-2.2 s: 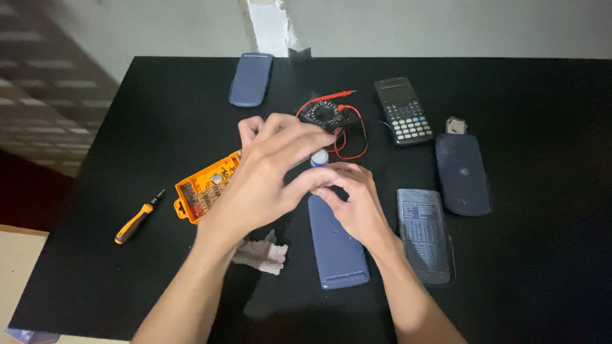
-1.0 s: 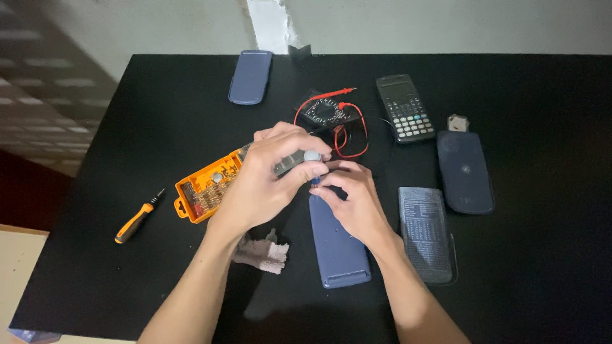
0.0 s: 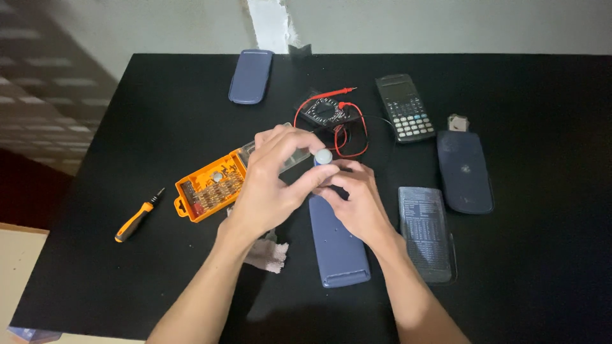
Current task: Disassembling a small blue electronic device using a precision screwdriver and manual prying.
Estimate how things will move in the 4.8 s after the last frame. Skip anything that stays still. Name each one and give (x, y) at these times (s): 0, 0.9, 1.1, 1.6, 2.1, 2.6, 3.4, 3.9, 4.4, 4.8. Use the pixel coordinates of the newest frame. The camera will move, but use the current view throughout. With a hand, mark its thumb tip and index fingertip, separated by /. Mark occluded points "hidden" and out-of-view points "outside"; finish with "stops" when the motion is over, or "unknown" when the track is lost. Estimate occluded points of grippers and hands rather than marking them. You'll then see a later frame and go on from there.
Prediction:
blue precision screwdriver: (321, 163) (314, 168) (314, 173) (316, 167) (311, 167) (307, 171) (309, 173) (313, 174) stops
left hand: (334, 168)/(320, 157) (324, 172)/(321, 147) (298, 167)/(311, 128) (317, 173)/(316, 163) (308, 170)/(328, 148) (329, 181)/(304, 166) (329, 183)/(324, 170) (308, 176)/(326, 159) (328, 176)/(314, 164) (313, 177)/(331, 161)
right hand: (318, 189)/(314, 183) (315, 189)/(313, 182) (312, 190)/(316, 189) (316, 192)/(314, 182) (311, 191)/(310, 189) (315, 196)/(312, 187) (317, 194)/(316, 198) stops

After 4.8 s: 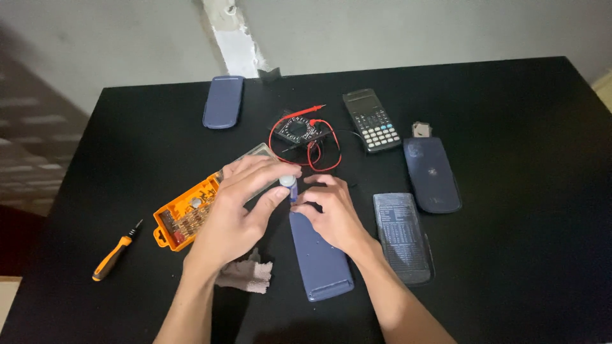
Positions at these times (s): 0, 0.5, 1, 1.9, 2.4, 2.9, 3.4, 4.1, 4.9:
blue precision screwdriver: (291, 188) (287, 181) (288, 178) (285, 176) (289, 179) (285, 176) (290, 177) (288, 176) (244, 161)
left hand: (285, 191)/(300, 174) (299, 190)/(282, 147) (292, 186)/(287, 164) (299, 184)/(297, 166) (289, 187)/(298, 161) (300, 186)/(285, 170) (292, 189)/(295, 163) (292, 189)/(293, 161) (237, 149)/(225, 135)
right hand: (294, 208)/(294, 210) (298, 204)/(294, 212) (295, 205)/(295, 211) (294, 201)/(294, 203) (295, 201)/(295, 204) (291, 205)/(294, 204) (293, 204)/(295, 205) (294, 202)/(292, 203) (308, 182)/(308, 174)

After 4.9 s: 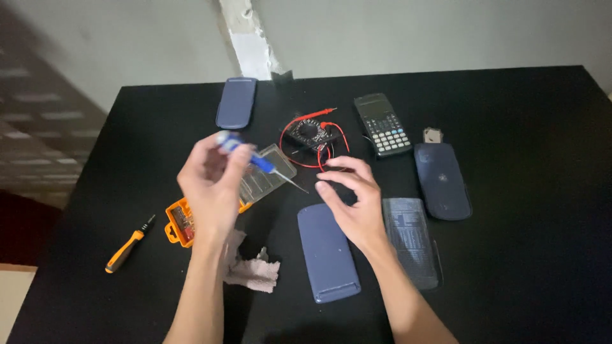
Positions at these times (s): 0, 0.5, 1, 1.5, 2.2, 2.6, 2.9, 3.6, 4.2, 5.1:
blue precision screwdriver: (256, 161) (254, 169) (247, 168) (243, 168) (230, 167) (237, 175) (232, 192) (234, 202) (235, 204) (242, 205)
left hand: (251, 149)/(239, 135) (235, 158)/(234, 156) (233, 154)/(226, 152) (228, 153)/(222, 150) (204, 156)/(205, 153) (218, 163)/(219, 148) (222, 191)/(219, 166) (226, 193)/(219, 176) (222, 194)/(218, 177) (237, 197)/(230, 179)
right hand: (318, 183)/(318, 176) (310, 196)/(317, 186) (330, 187)/(331, 186) (360, 169)/(355, 165) (302, 256)/(352, 214) (324, 273)/(328, 205) (332, 226)/(326, 179) (411, 162)/(362, 164) (407, 162)/(361, 167) (404, 165)/(363, 167)

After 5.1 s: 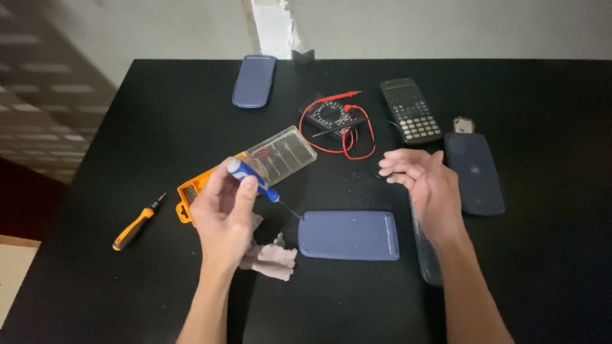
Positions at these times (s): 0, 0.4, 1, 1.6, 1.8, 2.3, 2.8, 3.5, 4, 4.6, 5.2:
blue precision screwdriver: (260, 184) (278, 190) (317, 176) (311, 176) (312, 177) (315, 176) (307, 178) (309, 181) (307, 174) (312, 176) (312, 173)
blue face-down calculator: (348, 235) (340, 235) (340, 221) (347, 229) stops
left hand: (256, 175)/(249, 155) (285, 201)/(277, 167) (330, 162)/(327, 148) (308, 160)/(321, 161) (311, 158)/(318, 167) (322, 157)/(319, 167) (317, 162)/(312, 148) (326, 160)/(317, 156) (306, 157)/(318, 159) (325, 158)/(313, 154) (327, 169)/(323, 159)
right hand: (440, 151)/(391, 153) (316, 263)/(313, 217) (316, 245)/(325, 205) (307, 193)/(313, 188) (307, 194)/(310, 187) (309, 195)/(312, 187) (306, 197)/(312, 193) (308, 198)/(312, 194) stops

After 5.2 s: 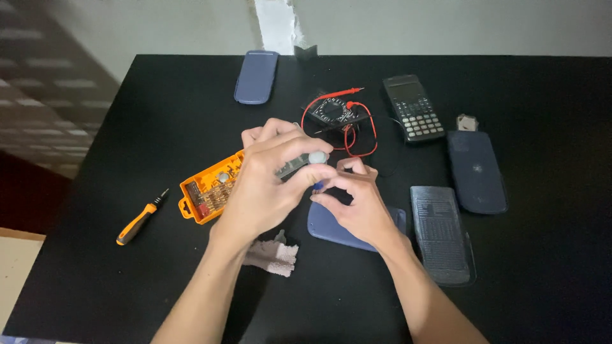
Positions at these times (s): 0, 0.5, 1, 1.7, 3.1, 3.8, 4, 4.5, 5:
left hand: (334, 169)/(331, 159) (316, 167)/(330, 148) (330, 159)/(325, 151) (339, 171)/(331, 158) (327, 171)/(343, 143) (317, 164)/(334, 140) (323, 166)/(329, 156) (338, 174)/(316, 171) (326, 169)/(321, 157)

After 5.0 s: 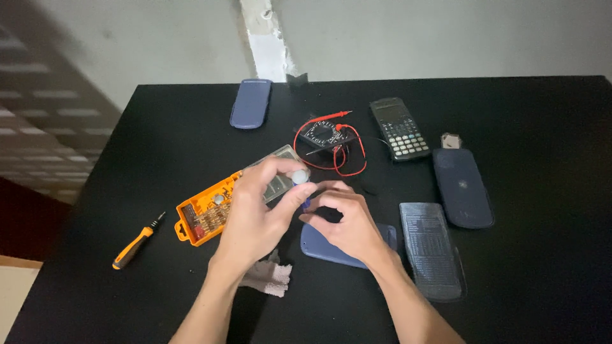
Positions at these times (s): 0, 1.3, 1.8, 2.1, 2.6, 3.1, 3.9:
left hand: (311, 187)/(305, 176) (310, 190)/(313, 155) (321, 192)/(303, 182) (311, 197)/(319, 169) (316, 190)/(296, 177) (305, 188)/(306, 174) (314, 188)/(307, 174)

